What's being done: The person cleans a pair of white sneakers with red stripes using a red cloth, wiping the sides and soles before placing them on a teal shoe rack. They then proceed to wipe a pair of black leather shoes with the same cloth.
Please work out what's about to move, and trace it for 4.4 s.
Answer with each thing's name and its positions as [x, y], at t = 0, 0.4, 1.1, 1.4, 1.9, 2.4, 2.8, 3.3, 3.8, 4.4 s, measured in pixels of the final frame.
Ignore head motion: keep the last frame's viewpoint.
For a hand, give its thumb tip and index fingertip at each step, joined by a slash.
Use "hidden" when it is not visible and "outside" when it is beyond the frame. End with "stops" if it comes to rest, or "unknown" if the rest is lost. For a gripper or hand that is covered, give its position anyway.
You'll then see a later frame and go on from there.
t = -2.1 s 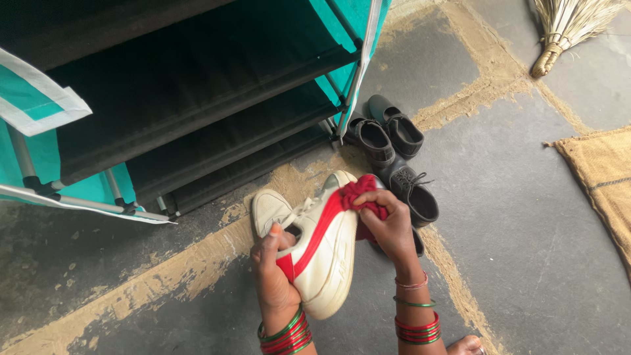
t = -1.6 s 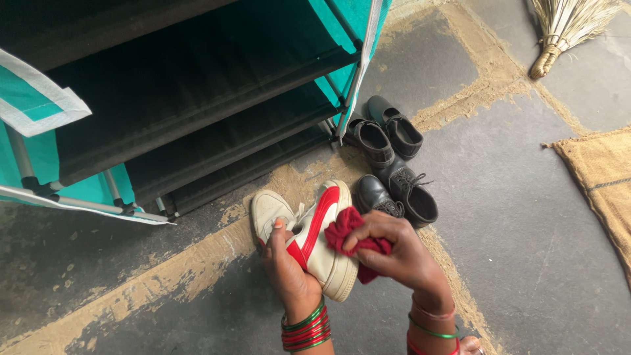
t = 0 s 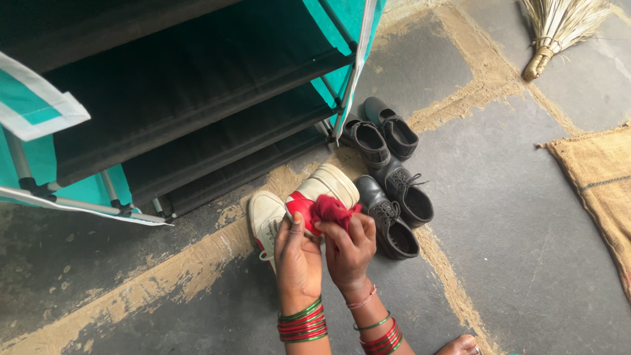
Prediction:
white sneaker with red stripe: [320, 197] [319, 204] [291, 198] [296, 198] [312, 209] [286, 206] [280, 204] [265, 212] [262, 213] [257, 222]
red cloth: [333, 212] [326, 186] [288, 228] [299, 225] [338, 182] [325, 220] [315, 206] [314, 223] [303, 213] [308, 219]
left hand: [296, 215]/[302, 198] [313, 216]/[325, 203] [247, 226]/[272, 206] [271, 219]/[280, 206] [296, 220]/[308, 208] [260, 221]/[265, 208] [292, 219]/[283, 199] [247, 226]/[246, 212] [251, 226]/[247, 211] [233, 229]/[239, 221]
right hand: [323, 227]/[321, 221] [318, 211]/[315, 192] [293, 250]/[285, 242] [299, 243]/[291, 237] [327, 196]/[329, 181] [320, 220]/[327, 211] [308, 213]/[316, 199] [309, 227]/[314, 217] [296, 218]/[300, 203] [305, 228]/[306, 214]

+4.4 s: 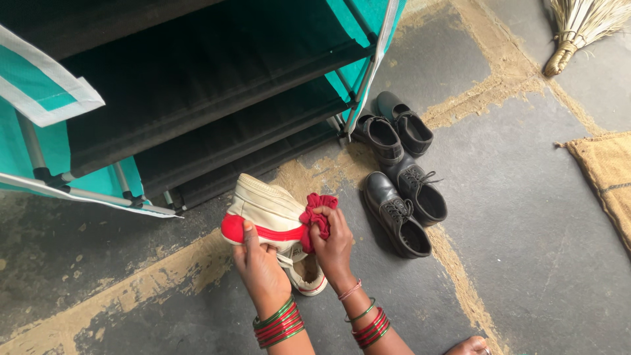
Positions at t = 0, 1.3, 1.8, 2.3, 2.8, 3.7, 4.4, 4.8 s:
white sneaker with red stripe: [268, 217] [266, 221] [266, 210] [262, 218] [262, 212] [290, 207] [293, 211] [306, 204]
red cloth: [318, 215] [330, 220] [321, 212] [321, 206] [314, 199] [321, 196] [375, 191] [297, 215]
left hand: [245, 224]/[251, 215] [232, 233]/[233, 225] [294, 224]/[283, 235] [287, 226]/[279, 234] [280, 223]/[280, 224] [295, 216]/[296, 209] [277, 219]/[283, 213] [288, 220]/[292, 223]
right hand: [315, 224]/[317, 210] [329, 223]/[331, 213] [317, 218]/[318, 204] [320, 216]/[319, 203] [315, 216]/[311, 197] [322, 213]/[318, 196] [371, 198]/[377, 182] [301, 240]/[292, 217]

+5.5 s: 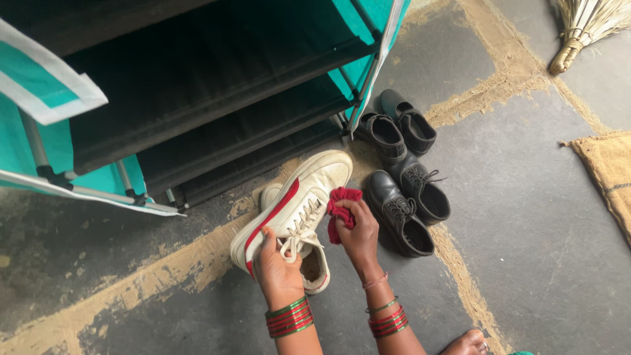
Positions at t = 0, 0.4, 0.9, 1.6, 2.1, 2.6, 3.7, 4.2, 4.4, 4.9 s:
white sneaker with red stripe: [294, 207] [299, 205] [305, 202] [314, 192] [300, 193] [329, 194] [329, 207] [327, 204] [328, 207] [322, 203]
red cloth: [342, 208] [323, 208] [335, 200] [335, 205] [320, 219] [374, 188] [386, 186] [328, 202] [370, 185] [374, 205]
left hand: [265, 229]/[275, 221] [274, 226]/[287, 218] [272, 226]/[287, 221] [274, 223]/[283, 224] [264, 228]/[271, 225] [286, 219]/[297, 216] [298, 216]/[307, 217] [294, 214]/[303, 218] [294, 213]/[302, 222] [282, 219]/[292, 215]
right hand: [339, 219]/[339, 203] [324, 227]/[318, 208] [337, 214]/[333, 199] [342, 222]/[334, 208] [325, 241]/[316, 230] [375, 196]/[372, 185] [382, 196]/[383, 181] [331, 225]/[324, 207] [367, 193]/[368, 175] [374, 208]/[383, 197]

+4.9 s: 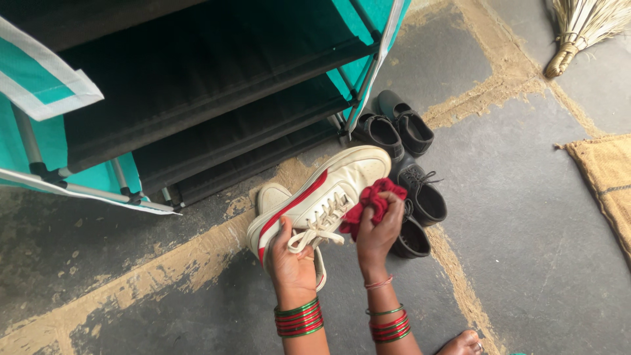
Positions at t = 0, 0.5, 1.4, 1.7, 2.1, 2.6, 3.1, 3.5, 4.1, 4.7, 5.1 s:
white sneaker with red stripe: [320, 202] [312, 209] [294, 215] [293, 215] [342, 189] [332, 205] [301, 214] [296, 206] [302, 198] [339, 228] [307, 200]
red cloth: [373, 204] [408, 190] [360, 192] [384, 197] [374, 219] [431, 193] [364, 192] [336, 199] [343, 205] [347, 190] [348, 216]
left hand: [280, 217]/[290, 214] [276, 224]/[281, 213] [283, 232]/[280, 216] [278, 232]/[275, 214] [286, 222]/[296, 207] [288, 226]/[292, 208] [305, 227]/[316, 229] [331, 231]/[328, 237] [289, 213]/[305, 209] [347, 228]/[344, 245] [294, 208]/[299, 216]
right hand: [372, 207]/[382, 196] [407, 192]/[412, 181] [355, 203]/[357, 185] [383, 200]/[387, 188] [378, 201]/[382, 188] [428, 196]/[435, 184] [362, 203]/[358, 188] [335, 223]/[329, 198] [341, 224]/[334, 204] [345, 213]/[344, 184] [341, 229]/[345, 214]

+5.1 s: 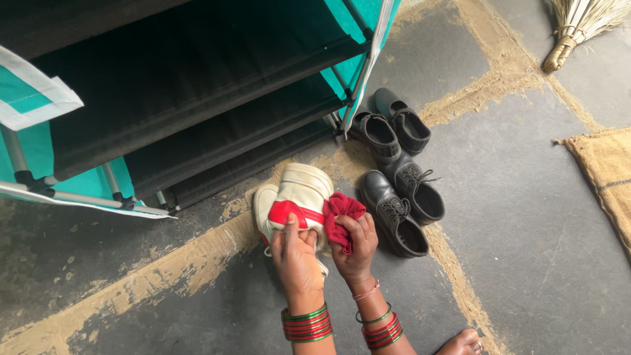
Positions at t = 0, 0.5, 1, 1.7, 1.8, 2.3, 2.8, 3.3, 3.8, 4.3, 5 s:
white sneaker with red stripe: [301, 202] [336, 207] [362, 238] [346, 236] [339, 238] [344, 235] [339, 243] [340, 230] [328, 233] [326, 232] [348, 237]
red cloth: [342, 217] [372, 203] [388, 212] [379, 198] [367, 200] [344, 243] [348, 215] [342, 264] [355, 225] [354, 232] [398, 190]
left hand: [288, 211]/[293, 218] [337, 220]/[346, 206] [371, 225]/[378, 224] [323, 246]/[310, 260] [315, 247]/[309, 259] [305, 227]/[309, 253] [315, 241]/[307, 263] [299, 219]/[309, 249] [286, 231]/[306, 242] [284, 226]/[300, 249] [328, 256]/[312, 273]
right hand: [336, 230]/[339, 215] [360, 216]/[366, 196] [388, 225]/[385, 200] [376, 194]/[381, 178] [362, 206]/[362, 191] [352, 261]/[339, 248] [353, 234]/[347, 219] [353, 284]/[339, 274] [366, 246]/[354, 230] [359, 253]/[348, 240] [394, 196]/[390, 184]

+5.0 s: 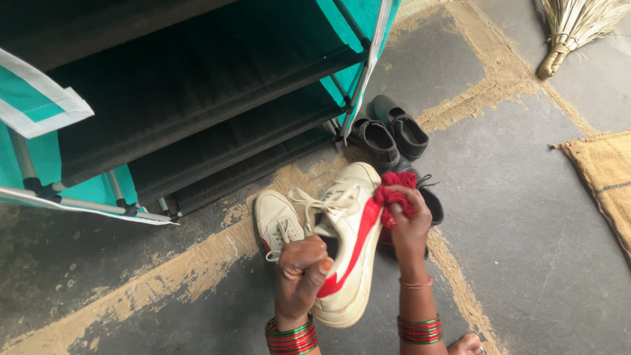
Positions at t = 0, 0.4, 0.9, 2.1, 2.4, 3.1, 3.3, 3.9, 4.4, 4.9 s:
white sneaker with red stripe: [347, 242] [349, 241] [382, 213] [349, 194] [308, 187] [338, 209] [338, 215] [341, 216] [333, 211] [323, 221]
red cloth: [395, 194] [391, 208] [445, 199] [372, 190] [320, 226] [396, 185] [388, 189] [373, 196] [375, 200] [375, 204]
left hand: [328, 261]/[313, 278] [364, 275]/[331, 289] [359, 242]/[346, 261] [329, 220]/[338, 226] [287, 222]/[295, 217] [317, 224]/[320, 233] [326, 222]/[323, 228] [334, 227]/[329, 232] [322, 229]/[317, 231] [298, 229]/[297, 235]
right hand: [392, 201]/[388, 189] [378, 200]/[383, 188] [416, 199]/[442, 182] [375, 204]/[381, 172] [325, 237]/[324, 213] [388, 180]/[408, 173] [382, 192]/[395, 176] [371, 201]/[383, 183] [365, 203]/[382, 190] [367, 204]/[380, 191]

